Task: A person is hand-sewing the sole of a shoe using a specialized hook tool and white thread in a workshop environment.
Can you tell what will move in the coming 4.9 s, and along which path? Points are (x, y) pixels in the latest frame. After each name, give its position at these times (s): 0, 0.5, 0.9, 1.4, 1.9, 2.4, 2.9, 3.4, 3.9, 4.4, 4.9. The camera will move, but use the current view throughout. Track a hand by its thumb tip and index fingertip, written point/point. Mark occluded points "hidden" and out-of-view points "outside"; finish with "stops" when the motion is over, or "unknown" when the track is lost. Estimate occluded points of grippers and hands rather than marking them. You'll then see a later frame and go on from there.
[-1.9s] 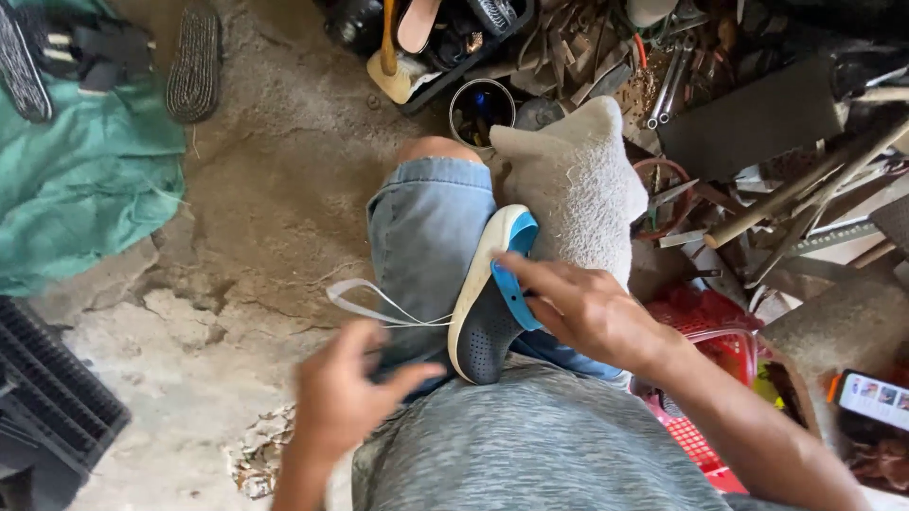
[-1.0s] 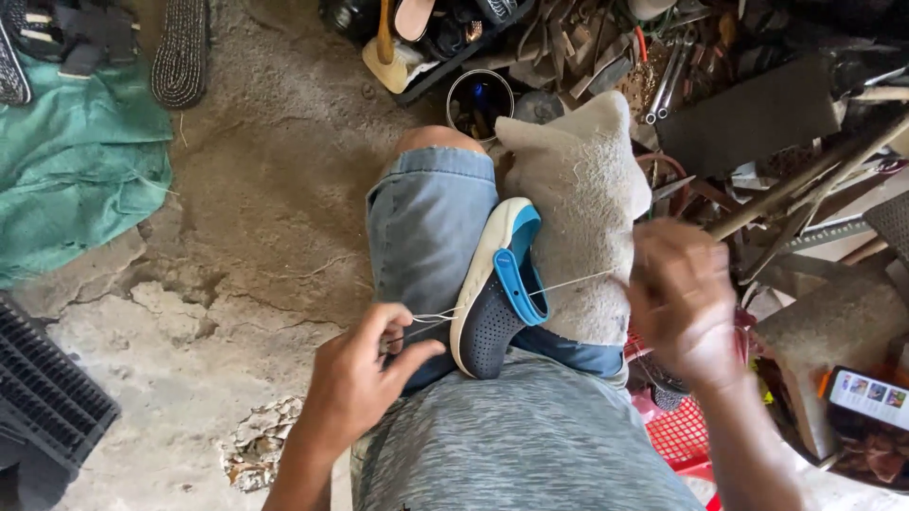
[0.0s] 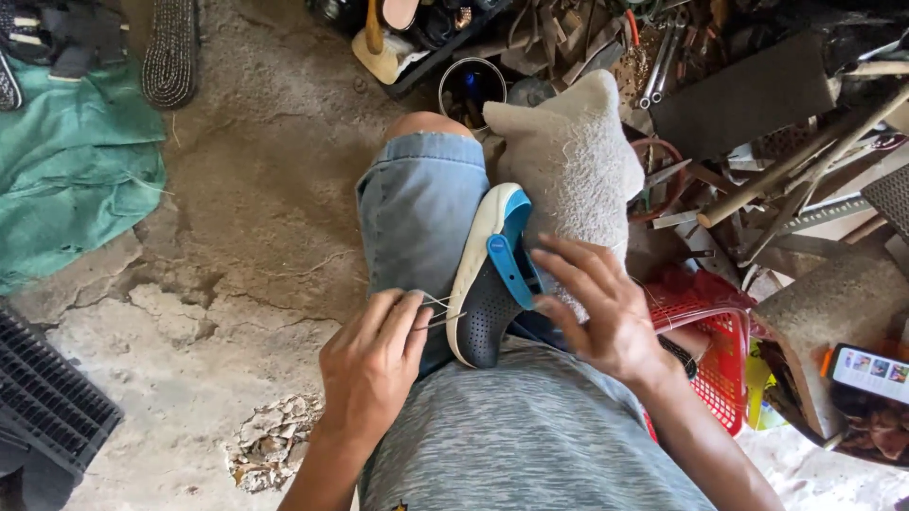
sewing hook tool: (426, 325) (437, 328) (213, 390) (163, 392) (363, 348) (443, 384) (449, 380) (449, 387) (430, 341) stops
white thread: (433, 301) (433, 295) (418, 316) (423, 322) (418, 308) (388, 329) (392, 328) (391, 332) (407, 342) (393, 339) (391, 336)
left hand: (430, 311)/(422, 300) (438, 318)/(436, 303) (249, 396)/(252, 391) (177, 373)/(197, 406) (394, 332)/(384, 295) (455, 355)/(462, 332) (460, 351)/(470, 330) (455, 356)/(469, 333) (409, 379)/(421, 334) (408, 376)/(428, 337) (404, 380)/(429, 337)
right hand: (537, 305)/(536, 256) (546, 290)/(546, 275) (545, 291)/(554, 285) (587, 273)/(603, 299) (652, 282)/(626, 282) (533, 275)/(541, 271) (537, 251)/(559, 258) (534, 250)/(559, 253) (486, 347)/(510, 243) (484, 342)/(503, 244) (478, 341)/(499, 246)

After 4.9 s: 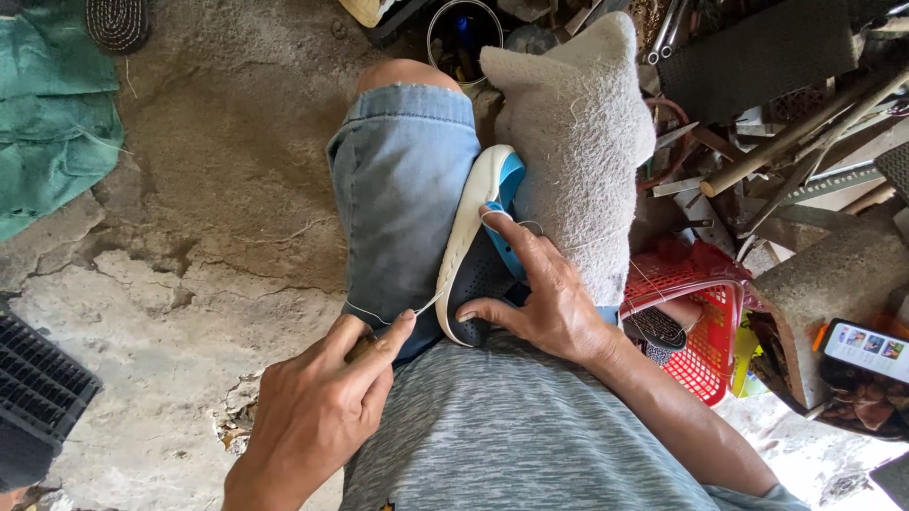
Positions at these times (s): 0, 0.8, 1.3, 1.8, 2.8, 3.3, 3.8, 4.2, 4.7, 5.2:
sewing hook tool: (413, 315) (425, 297) (394, 295) (395, 300) (413, 291) (425, 295) (420, 290) (422, 291) (347, 331) (375, 316)
white thread: (371, 314) (485, 206) (642, 262) (512, 253) (432, 287) (442, 288) (428, 285) (425, 287) (386, 281) (425, 279)
left hand: (385, 361)/(412, 314) (402, 324)/(444, 282) (382, 320)/(395, 285) (382, 319)/(392, 289) (398, 316)/(419, 289) (403, 314)/(437, 294) (401, 315)/(417, 282) (435, 302)/(394, 304) (405, 341)/(341, 301) (463, 334)/(394, 284)
right hand: (465, 318)/(490, 215) (455, 298)/(475, 204) (630, 214)/(608, 212) (547, 261)/(544, 239) (504, 270)/(551, 262) (519, 279)/(559, 262) (486, 277)/(521, 287) (475, 273)/(512, 282) (483, 266)/(475, 264) (668, 202)/(680, 213)

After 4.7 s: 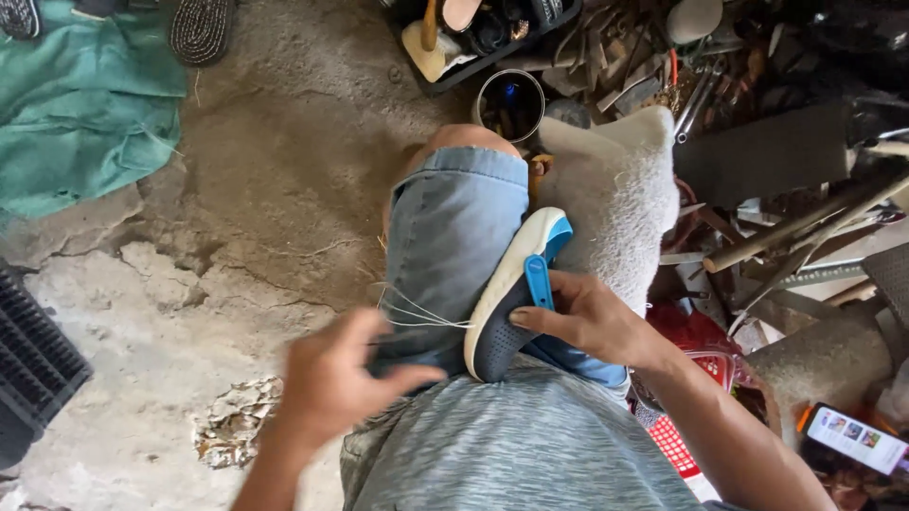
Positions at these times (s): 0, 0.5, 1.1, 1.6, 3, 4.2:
sewing hook tool: (381, 358) (412, 347) (453, 333) (442, 375) (437, 388) (433, 372)
white thread: (423, 315) (453, 317) (454, 316) (425, 331) (581, 286) (463, 332)
left hand: (433, 374)/(378, 328) (484, 374)/(426, 318) (457, 340)/(459, 342) (430, 400)/(401, 427) (463, 388)/(478, 349) (456, 366)/(452, 323)
right hand: (518, 315)/(507, 311) (682, 278)/(691, 289) (496, 304)/(539, 228) (482, 301)/(539, 212) (635, 272)/(649, 266) (619, 295)/(599, 312)

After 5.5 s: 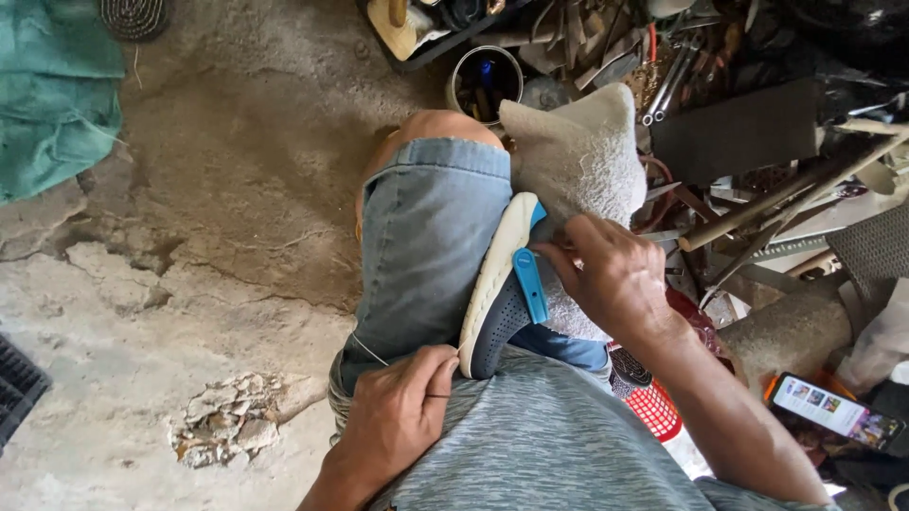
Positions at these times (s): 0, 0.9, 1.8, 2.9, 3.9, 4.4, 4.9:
navy clog with white sole and blue strap: (500, 287) (503, 315) (495, 291) (493, 303) (498, 305) (502, 302) (503, 300)
sewing hook tool: (438, 399) (431, 386) (432, 341) (427, 335) (425, 345) (442, 336) (434, 342)
white thread: (371, 349) (406, 339) (400, 337) (564, 294) (428, 328) (444, 323) (427, 324)
left hand: (450, 366)/(454, 358) (403, 417)/(428, 386) (399, 375)/(437, 336) (403, 354)/(427, 330) (404, 371)/(425, 341) (418, 353)/(446, 331) (427, 362)/(448, 328)
right hand: (542, 240)/(562, 234) (488, 391)/(534, 285) (466, 353)/(499, 266) (699, 271)/(700, 261) (529, 303)/(553, 332) (516, 319)/(557, 328) (512, 326)/(526, 332)

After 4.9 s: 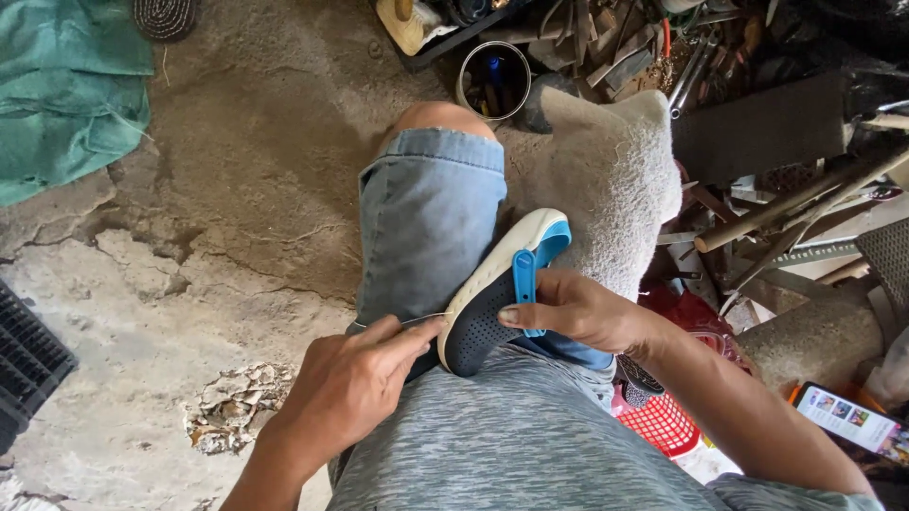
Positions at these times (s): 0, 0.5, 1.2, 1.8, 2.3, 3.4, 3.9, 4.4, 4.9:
sewing hook tool: (428, 332) (435, 324) (415, 329) (392, 355) (415, 364) (423, 371) (435, 367) (224, 375) (59, 381)
white thread: (426, 318) (438, 319) (426, 322) (425, 325) (405, 314) (407, 322) (405, 306) (401, 332) (405, 327)
left hand: (419, 352)/(442, 319) (439, 338)/(422, 335) (461, 366)/(401, 336) (420, 363)/(392, 350) (417, 370)/(397, 401) (428, 395)/(413, 389) (436, 331)/(437, 313) (264, 393)/(271, 381) (90, 359)/(75, 350)
right hand: (505, 318)/(520, 326) (497, 314)/(494, 322) (542, 315)/(545, 291) (575, 308)/(603, 259) (435, 377)/(447, 297) (650, 276)/(619, 267) (646, 264)/(636, 246) (558, 308)/(555, 290) (642, 251)/(651, 275)

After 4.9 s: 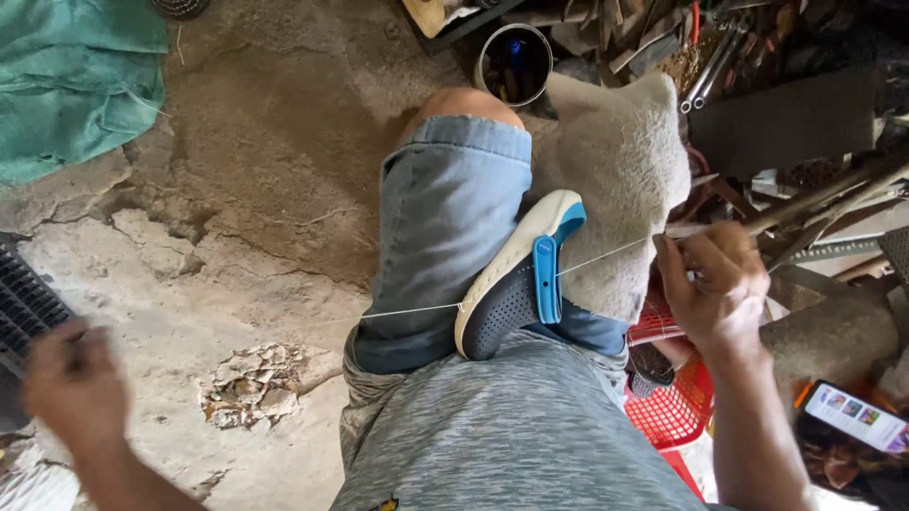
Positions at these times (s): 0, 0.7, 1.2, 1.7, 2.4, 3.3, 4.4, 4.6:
sewing hook tool: (77, 355) (432, 364) (443, 362) (420, 357) (434, 376) (433, 354) (450, 333) (448, 331)
white thread: (416, 309) (391, 308) (396, 311) (392, 307) (389, 314) (386, 304) (432, 293) (430, 293)
left hand: (106, 334)/(91, 325) (453, 345)/(459, 338) (466, 344)/(473, 335) (454, 342)/(466, 336) (429, 336)/(449, 317) (428, 324)/(448, 309) (417, 366)/(447, 333) (413, 365)/(446, 330)
right hand: (662, 236)/(670, 261) (565, 292)/(566, 283) (564, 262)/(584, 256) (564, 249)/(592, 254) (554, 268)/(579, 267) (564, 262)/(591, 253) (505, 337)/(561, 227) (500, 336)/(558, 225)

